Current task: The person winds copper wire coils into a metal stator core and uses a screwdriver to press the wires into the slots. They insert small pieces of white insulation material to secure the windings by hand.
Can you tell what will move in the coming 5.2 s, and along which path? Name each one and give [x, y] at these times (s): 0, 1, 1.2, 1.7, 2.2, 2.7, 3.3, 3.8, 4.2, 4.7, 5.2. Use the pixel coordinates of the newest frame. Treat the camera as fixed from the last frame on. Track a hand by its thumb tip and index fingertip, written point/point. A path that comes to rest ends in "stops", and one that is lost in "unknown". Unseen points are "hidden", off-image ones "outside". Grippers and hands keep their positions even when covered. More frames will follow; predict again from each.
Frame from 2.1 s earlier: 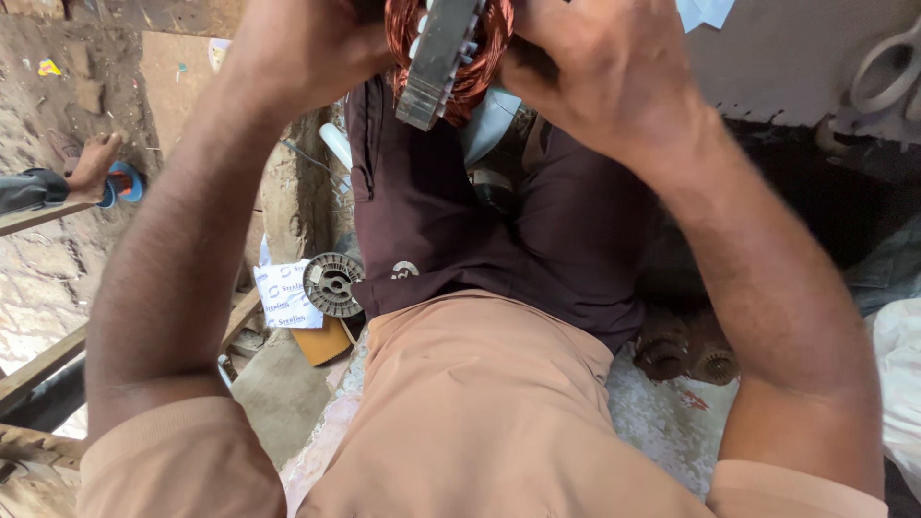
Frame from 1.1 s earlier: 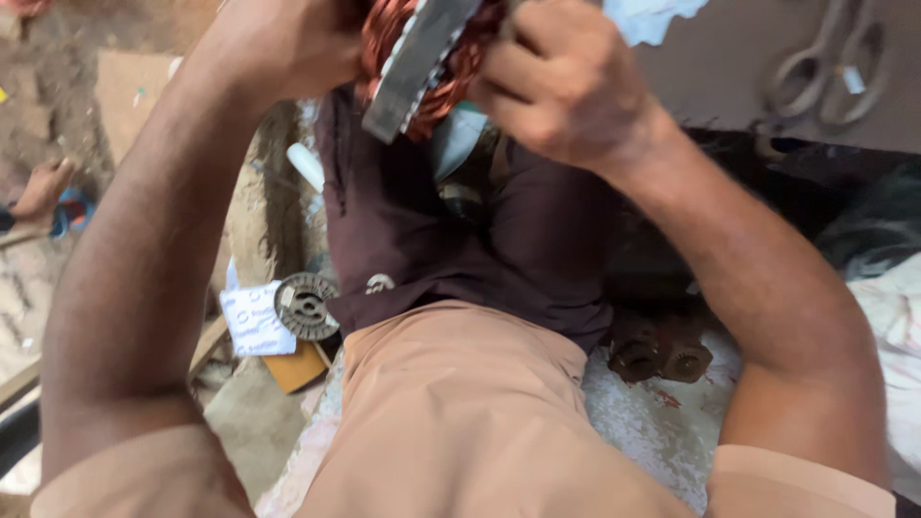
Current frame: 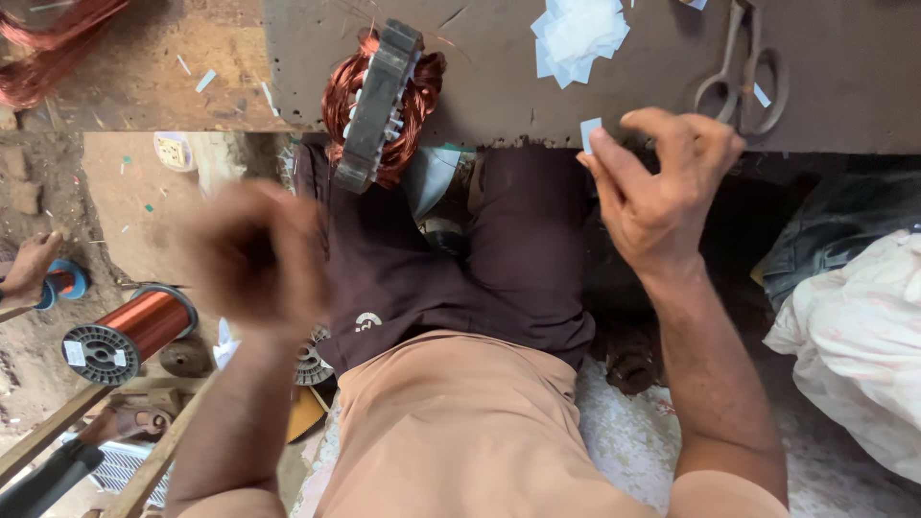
small white insulation piece: [590, 135] [481, 272] [434, 139] hidden hidden hidden hidden hidden hidden hidden hidden
left hand: [325, 179]/[296, 185] [443, 263]/[447, 259] [218, 160]/[229, 152] [309, 93]/[299, 78] [364, 83]/[364, 77] [382, 102]/[373, 77] [369, 90]/[364, 81] [355, 94]/[360, 77] [367, 90]/[371, 77] [397, 100]/[405, 66] [346, 94]/[378, 32]
right hand: [576, 162]/[597, 132] [488, 265]/[497, 251] [449, 151]/[453, 135] [431, 122]/[433, 120] [433, 115]/[440, 122] [432, 123]/[441, 106] [433, 126]/[436, 116] [438, 128]/[443, 131] [456, 134]/[455, 131] [468, 125]/[471, 124] [409, 75]/[441, 46]

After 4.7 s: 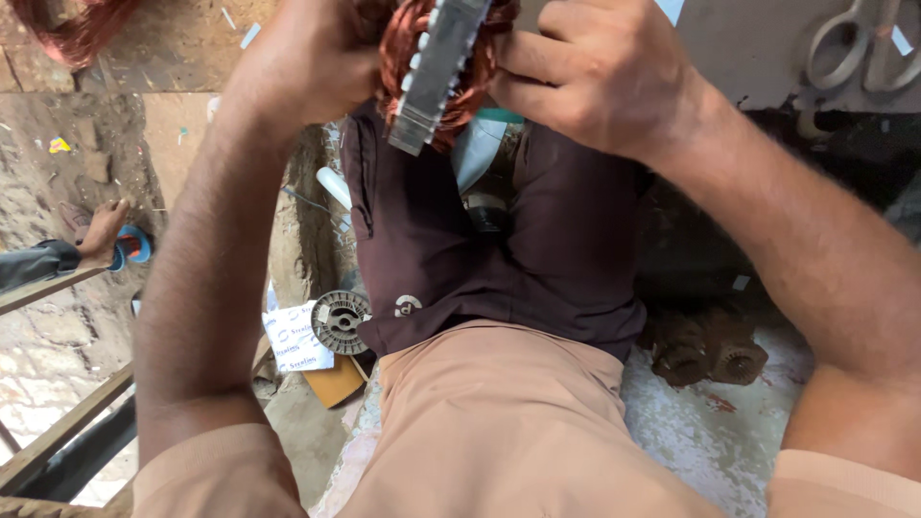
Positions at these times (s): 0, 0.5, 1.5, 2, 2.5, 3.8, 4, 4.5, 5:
metal stator core with copper windings: [439, 69] [420, 69] [418, 56] [427, 49] [431, 56] [464, 36] [459, 34] [463, 28] [449, 37]
left hand: [441, 60]/[450, 21] [387, 52]/outside [383, 25]/outside [396, 63]/outside [409, 56]/outside [454, 72]/outside [456, 75]/outside outside [454, 23]/[451, 59]
right hand: [515, 85]/[519, 84] [453, 28]/outside [473, 41]/[476, 9] [484, 34]/outside [462, 20]/outside [536, 79]/[553, 6] [479, 67]/outside [487, 70]/[531, 36] [486, 80]/[507, 69]

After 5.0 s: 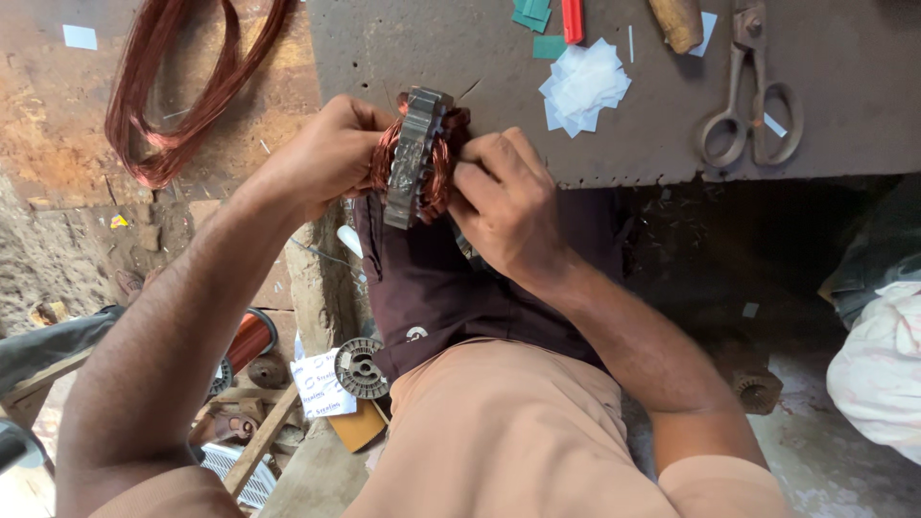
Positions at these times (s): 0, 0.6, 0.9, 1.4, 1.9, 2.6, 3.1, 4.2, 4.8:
left hand: [423, 137]/[424, 162] [429, 141]/[430, 158] [431, 145]/[433, 158] [409, 141]/[415, 133] [408, 165]/[411, 154] [407, 149]/[414, 139] [409, 148]/[411, 134] [402, 109]/[397, 124] [403, 148]/[415, 129]
right hand: [447, 183]/[458, 179] [446, 201]/[447, 177] [468, 222]/[461, 198] [449, 178]/[452, 164] [451, 182]/[454, 168] [449, 173]/[453, 161] [441, 174]/[450, 163] [469, 216]/[467, 188] [443, 187]/[455, 173]

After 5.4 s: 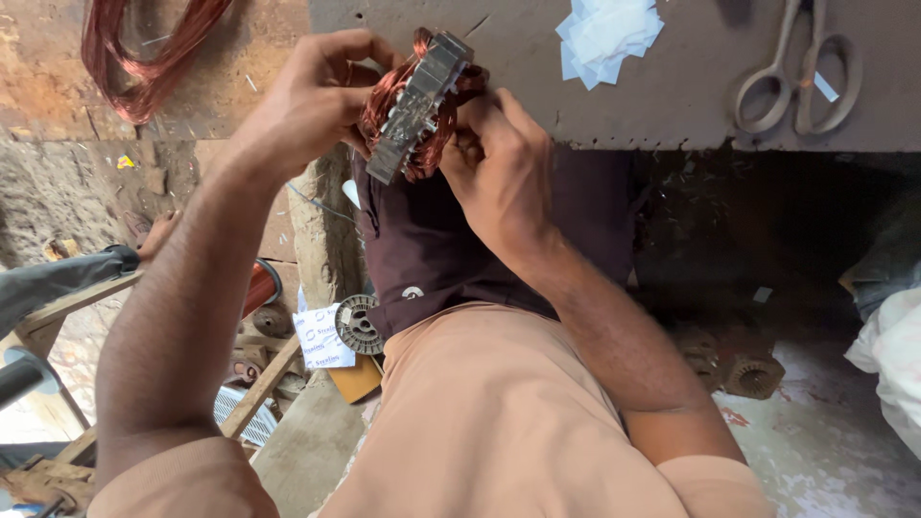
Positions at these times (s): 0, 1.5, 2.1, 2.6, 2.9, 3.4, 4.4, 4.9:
metal stator core with copper windings: [419, 107] [410, 103] [409, 103] [404, 125] [404, 125] [404, 125] [419, 115] [421, 113]
small white insulation piece: hidden hidden hidden [608, 96] [548, 207] [525, 244] hidden hidden
left hand: [393, 85]/[401, 73] [415, 94]/[420, 69] [412, 87]/[410, 64] [282, 170]/[277, 160] [513, 239]/[513, 204] [506, 254]/[512, 236] [353, 64]/[354, 62] [418, 84]/[426, 68]
right hand: [445, 137]/[455, 122] [441, 162]/[443, 155] [580, 122]/[595, 89] [572, 164]/[616, 99] [563, 209]/[571, 198] [528, 249]/[536, 238] [453, 141]/[460, 134] [464, 136]/[440, 123]

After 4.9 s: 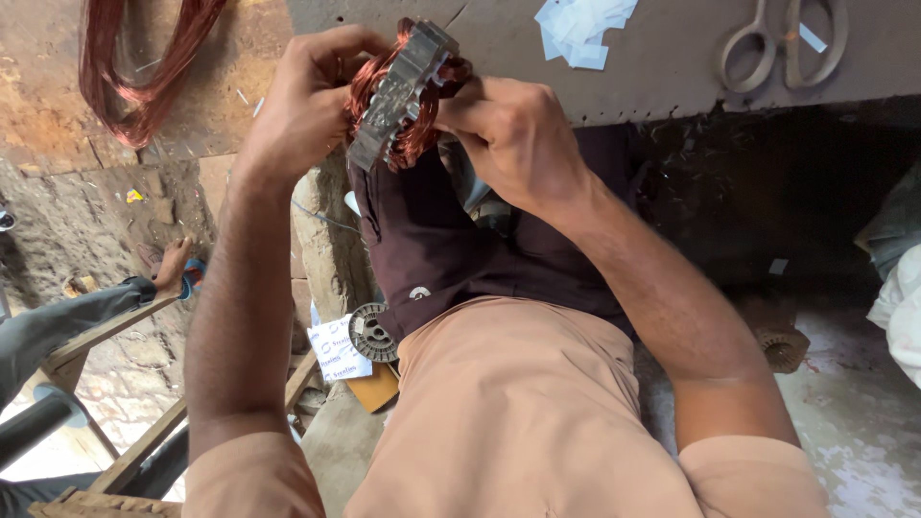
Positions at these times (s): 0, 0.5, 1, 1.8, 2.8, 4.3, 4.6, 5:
metal stator core with copper windings: [401, 95] [400, 96] [393, 95] [405, 112] [357, 125] [354, 112] [362, 113] [364, 111]
left hand: [399, 74]/[406, 58] [402, 82]/[404, 63] [397, 77]/[400, 59] [425, 88]/[427, 72] [412, 83]/[411, 50] [460, 71]/[453, 43] [456, 78]/[450, 47] [464, 76]/[453, 46]
right hand: [449, 121]/[424, 109] [436, 103]/[414, 102] [449, 139]/[431, 126] [415, 161]/[403, 142] [452, 159]/[443, 122] [401, 149]/[378, 137] [430, 137]/[406, 133] [421, 145]/[394, 142]

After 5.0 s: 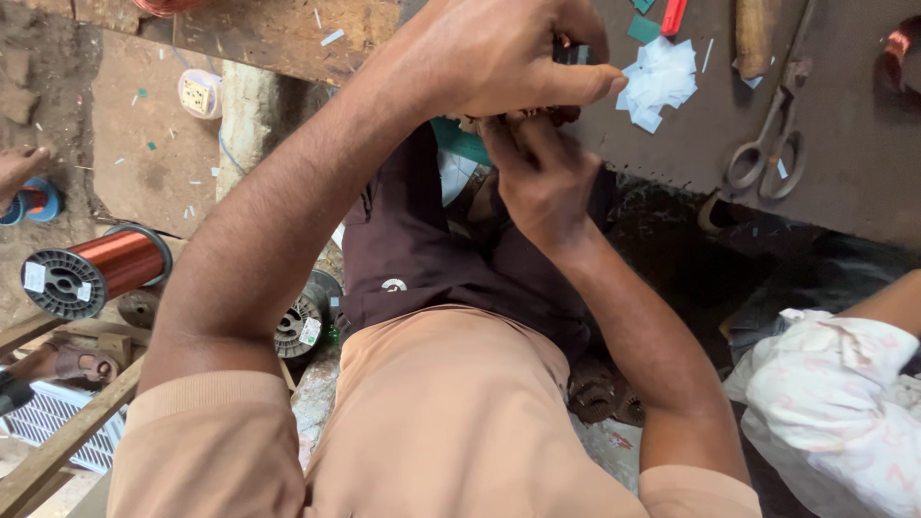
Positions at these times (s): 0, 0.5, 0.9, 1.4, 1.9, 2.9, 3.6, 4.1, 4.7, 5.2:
metal stator core with copper windings: [540, 72] [542, 56] [529, 75] [513, 80] [524, 74] [485, 64] [505, 60] [506, 61] [522, 46] [511, 33]
red-handled screwdriver: [673, 16] [673, 16] [673, 16] [673, 16] [673, 16] hidden [510, 174] [506, 159] [496, 112] [486, 114]
left hand: [600, 83]/[578, 56] [611, 81]/outside [526, 172]/[499, 26] [491, 173]/[452, 57] [497, 46]/outside [500, 42]/outside [530, 44]/[501, 16] [531, 47]/[503, 19] [544, 23]/outside outside
right hand: [500, 128]/[483, 115] [511, 144]/[517, 111] [489, 156]/[530, 103] [516, 168]/[560, 112] [666, 31]/outside unknown

